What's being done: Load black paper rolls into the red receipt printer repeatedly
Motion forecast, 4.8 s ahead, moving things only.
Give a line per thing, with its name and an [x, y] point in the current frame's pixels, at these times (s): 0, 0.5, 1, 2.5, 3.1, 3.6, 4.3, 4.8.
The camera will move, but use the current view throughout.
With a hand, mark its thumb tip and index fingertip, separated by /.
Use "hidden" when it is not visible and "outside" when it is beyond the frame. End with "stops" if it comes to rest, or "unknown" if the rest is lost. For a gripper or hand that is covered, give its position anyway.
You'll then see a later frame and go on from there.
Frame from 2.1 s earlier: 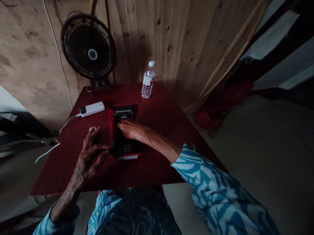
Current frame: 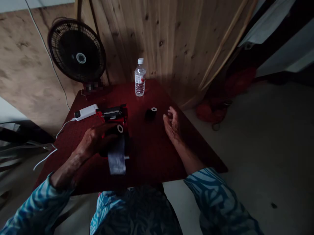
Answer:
left hand: [115, 134]/[117, 126] [117, 133]/[122, 135] [118, 151]/[118, 138] [105, 134]/[101, 123] [104, 141]/[104, 126] [105, 143]/[103, 126] [113, 136]/[116, 136] [113, 142]/[118, 144]
right hand: [165, 114]/[169, 106] [161, 116]/[160, 112] [163, 117]/[161, 112] [129, 132]/[126, 123] [134, 132]/[132, 124] [135, 134]/[132, 129] stops

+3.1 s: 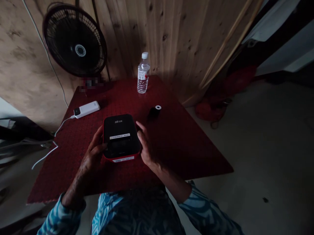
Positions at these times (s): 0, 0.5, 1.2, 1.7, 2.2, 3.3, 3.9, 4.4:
left hand: [107, 142]/[106, 125] [107, 143]/[105, 125] [117, 136]/[120, 136] [117, 143]/[122, 144] [120, 127]/[123, 127] [88, 132]/[85, 129] [84, 132]/[77, 121] unknown
right hand: [139, 132]/[135, 123] [140, 134]/[135, 128] [139, 134]/[135, 128] [139, 134]/[134, 128] [139, 133]/[134, 127] [138, 133]/[134, 129] [160, 115]/[164, 103] [153, 122]/[154, 111]

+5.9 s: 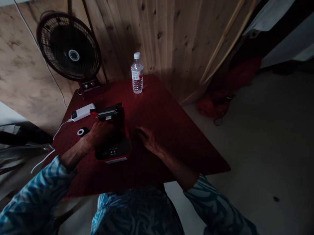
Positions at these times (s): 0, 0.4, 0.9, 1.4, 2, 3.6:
left hand: [113, 133]/[117, 134] [110, 144]/[112, 141] [107, 154]/[113, 155] [113, 165]/[118, 156] [106, 162]/[110, 149] [101, 143]/[99, 130]
right hand: [137, 133]/[131, 130] [138, 133]/[133, 130] [138, 131]/[135, 128] [118, 96]/[111, 102] [124, 135]/[119, 127] [131, 133]/[127, 127]

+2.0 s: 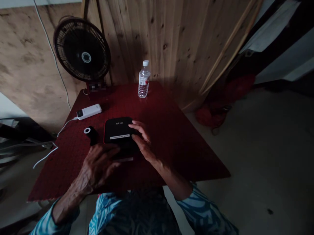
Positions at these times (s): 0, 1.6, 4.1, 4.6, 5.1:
black paper roll: [90, 133] [90, 133] [90, 132] [114, 135] hidden
left hand: [115, 160]/[119, 148] [109, 142]/[107, 129] [90, 133]/[89, 130] [113, 140]/[114, 132] unknown

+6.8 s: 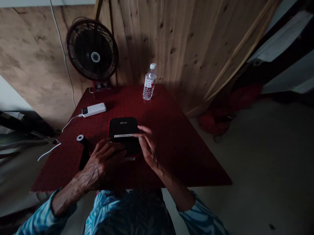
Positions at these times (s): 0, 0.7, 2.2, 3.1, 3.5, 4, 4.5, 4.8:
black paper roll: hidden hidden hidden hidden [122, 130] [164, 115] [160, 121] [159, 120]
black paper roll: [82, 140] [82, 140] [82, 140] [82, 140] [81, 141] [81, 139] [98, 131] [121, 131]
left hand: [119, 160]/[129, 153] [113, 155]/[114, 141] [112, 142]/[113, 128] [74, 151]/[73, 143] [81, 143]/[81, 133] [85, 140]/[82, 137] [101, 134]/[101, 126] [118, 136]/[120, 128]
right hand: [141, 136]/[132, 136] [143, 140]/[132, 137] [143, 134]/[137, 129] [123, 134]/[119, 131] [123, 134]/[115, 130] [161, 117]/[161, 107] [158, 123]/[159, 112] [171, 126]/[177, 114]

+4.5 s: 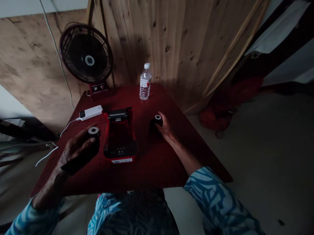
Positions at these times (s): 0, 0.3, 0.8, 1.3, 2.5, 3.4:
black paper roll: [94, 134] [116, 133] hidden hidden hidden hidden
left hand: [96, 137]/[97, 130] [114, 138]/[116, 130] [120, 134]/[124, 135] [119, 147]/[121, 142] [107, 145]/[111, 138] [108, 142]/[109, 127]
right hand: [155, 123]/[156, 112] [168, 125]/[173, 113] [168, 126]/[168, 117] [167, 126]/[167, 118] [134, 132]/[131, 127] [138, 133]/[134, 126]

